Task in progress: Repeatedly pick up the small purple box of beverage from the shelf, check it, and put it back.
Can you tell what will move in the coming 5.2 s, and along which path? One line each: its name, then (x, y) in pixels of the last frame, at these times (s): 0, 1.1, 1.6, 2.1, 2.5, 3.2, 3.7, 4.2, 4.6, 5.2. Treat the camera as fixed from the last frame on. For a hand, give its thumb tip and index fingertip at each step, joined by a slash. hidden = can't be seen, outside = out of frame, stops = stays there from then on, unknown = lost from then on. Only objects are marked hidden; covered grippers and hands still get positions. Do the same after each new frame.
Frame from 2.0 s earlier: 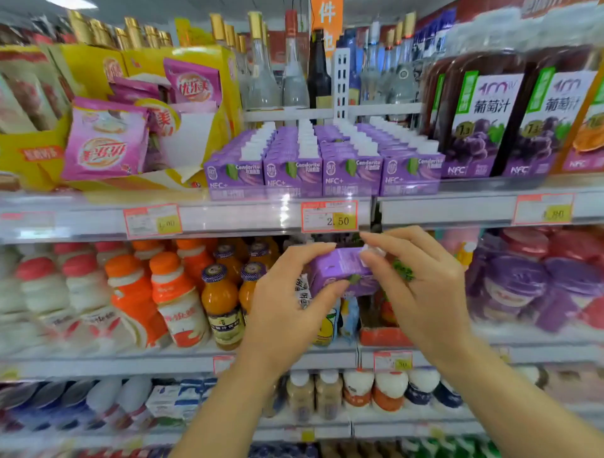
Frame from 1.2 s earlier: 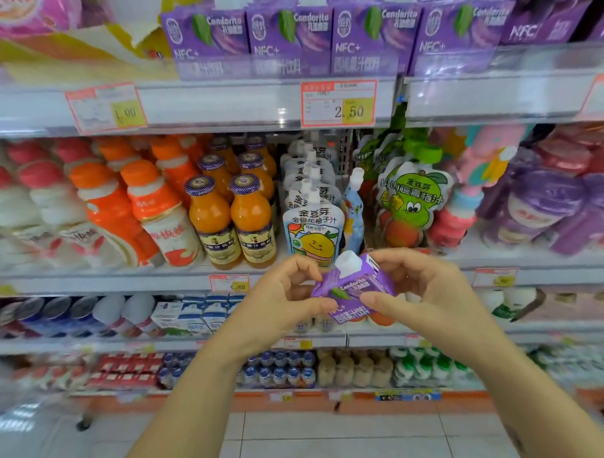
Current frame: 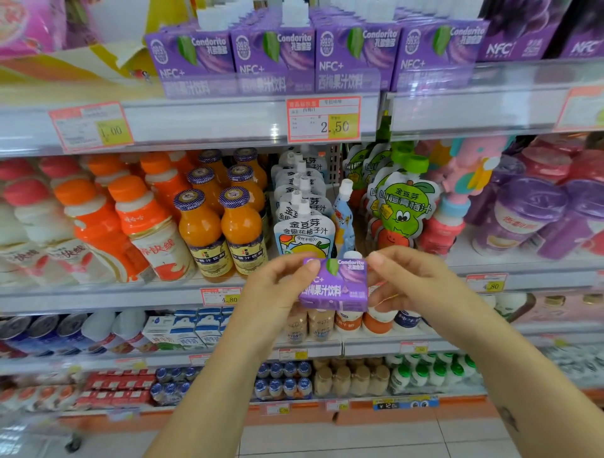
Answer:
small purple juice carton with white cap: (334, 283) (351, 273) (343, 251) (338, 235) (342, 162) outside outside (333, 17) stops
left hand: (318, 261)/(321, 256) (318, 251)/(335, 251) (333, 261)/(322, 221) (329, 267)/(323, 221) (311, 167)/(345, 109) outside outside outside outside outside
right hand: (370, 259)/(355, 266) (359, 275)/(368, 262) (369, 253)/(362, 222) (360, 253)/(357, 201) (411, 125)/(363, 137) outside outside outside outside/(362, 0) outside

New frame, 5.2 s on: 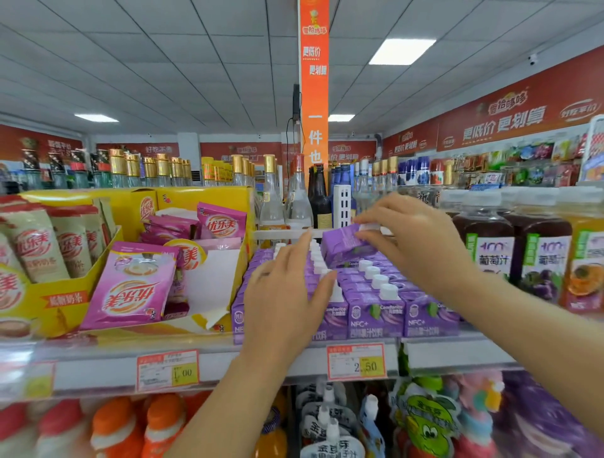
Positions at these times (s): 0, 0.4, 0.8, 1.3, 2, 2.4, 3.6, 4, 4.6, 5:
small purple juice carton with white cap: (349, 244) (422, 359) outside outside outside outside outside outside (385, 270) (351, 239)
left hand: (334, 264)/(311, 227) (389, 359)/(375, 319) outside/(377, 441) outside outside outside outside outside (363, 289)/(366, 257) (306, 257)/(308, 248)
right hand: (360, 225)/(358, 217) (430, 336)/(422, 308) outside/(430, 449) outside outside outside outside outside (396, 283)/(389, 248) (351, 238)/(349, 217)

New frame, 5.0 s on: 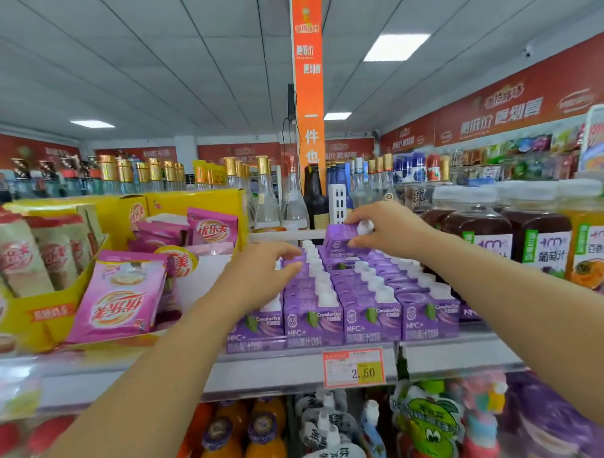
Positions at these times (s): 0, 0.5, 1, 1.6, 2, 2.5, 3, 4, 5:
small purple juice carton with white cap: (346, 240) (338, 258) (341, 265) (341, 265) hidden hidden hidden hidden hidden
small purple juice carton with white cap: hidden hidden (334, 255) (340, 235) (370, 301) outside outside outside outside
left hand: (300, 261)/(302, 250) (305, 263)/(307, 269) (305, 260)/(309, 267) (298, 257)/(303, 249) (372, 313)/(345, 269) outside/(387, 442) outside outside outside
right hand: (346, 239)/(344, 217) (339, 258)/(336, 248) (335, 250)/(347, 251) (346, 221)/(346, 209) (399, 292)/(404, 273) outside/(439, 397) outside outside outside

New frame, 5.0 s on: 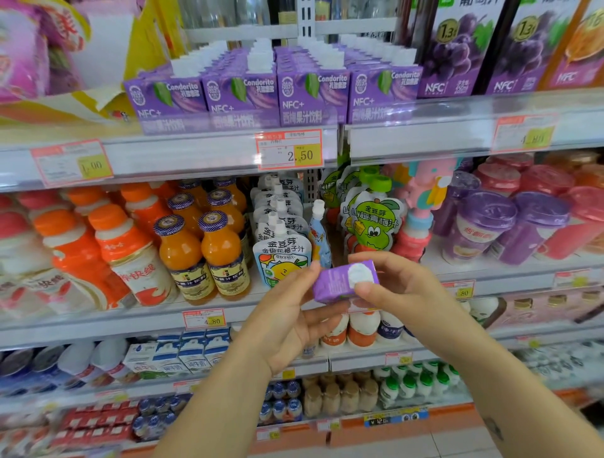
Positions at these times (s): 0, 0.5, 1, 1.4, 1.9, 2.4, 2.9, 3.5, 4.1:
small purple juice carton with white cap: (345, 281) (338, 280) (341, 259) (338, 138) outside (274, 10) (272, 24) (272, 24) hidden
small purple juice carton with white cap: hidden hidden hidden hidden hidden hidden (262, 10) outside hidden
left hand: (324, 262)/(336, 271) (322, 289)/(321, 256) (317, 244)/(338, 268) (317, 103)/(341, 159) (235, 2)/(241, 10) (247, 36)/(251, 52) (248, 37)/(250, 48) (248, 37)/(250, 50) (302, 22)/outside
right hand: (358, 285)/(346, 258) (353, 298)/(346, 261) (359, 277)/(343, 213) (360, 151)/(347, 111) outside (290, 29)/(283, 13) (300, 16)/(306, 26) outside outside

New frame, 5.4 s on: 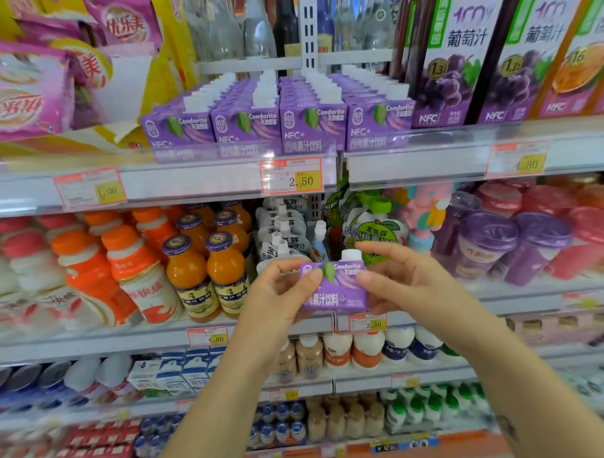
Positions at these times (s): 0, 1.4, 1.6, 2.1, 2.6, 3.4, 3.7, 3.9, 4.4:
small purple juice carton with white cap: (335, 285) (349, 281) (343, 280) (341, 283) (333, 253) outside (268, 19) (268, 36) (266, 60)
left hand: (320, 273)/(317, 263) (331, 274)/(341, 265) (349, 300)/(332, 247) (318, 294)/(319, 270) (310, 251)/(325, 255) (214, 28)/(219, 18) (230, 55)/(238, 54) (226, 53)/(236, 61) (223, 49)/(233, 61)
right hand: (360, 278)/(346, 248) (369, 277)/(354, 244) (369, 272)/(349, 258) (358, 302)/(354, 264) (357, 240)/(343, 209) (287, 17)/outside (293, 44)/(289, 20) (293, 54)/(291, 35) (291, 75)/(296, 78)

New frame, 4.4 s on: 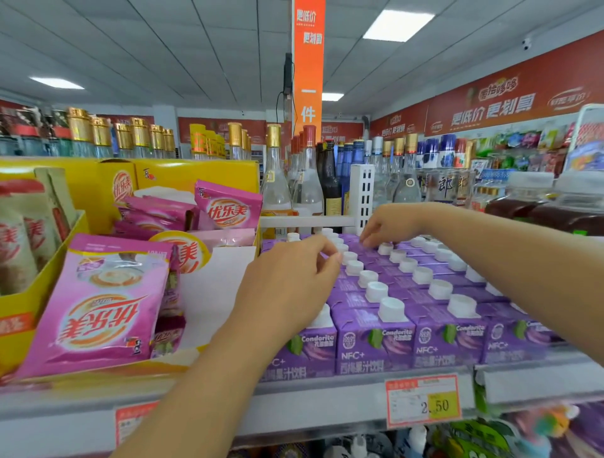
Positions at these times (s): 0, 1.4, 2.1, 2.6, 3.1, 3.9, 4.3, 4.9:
small purple juice carton with white cap: (353, 237) (409, 227) outside outside outside outside outside outside
left hand: (338, 248)/(339, 254) (435, 244)/(424, 183) outside outside outside outside outside outside
right hand: (361, 243)/(359, 242) (454, 193)/(444, 190) outside outside outside outside outside outside

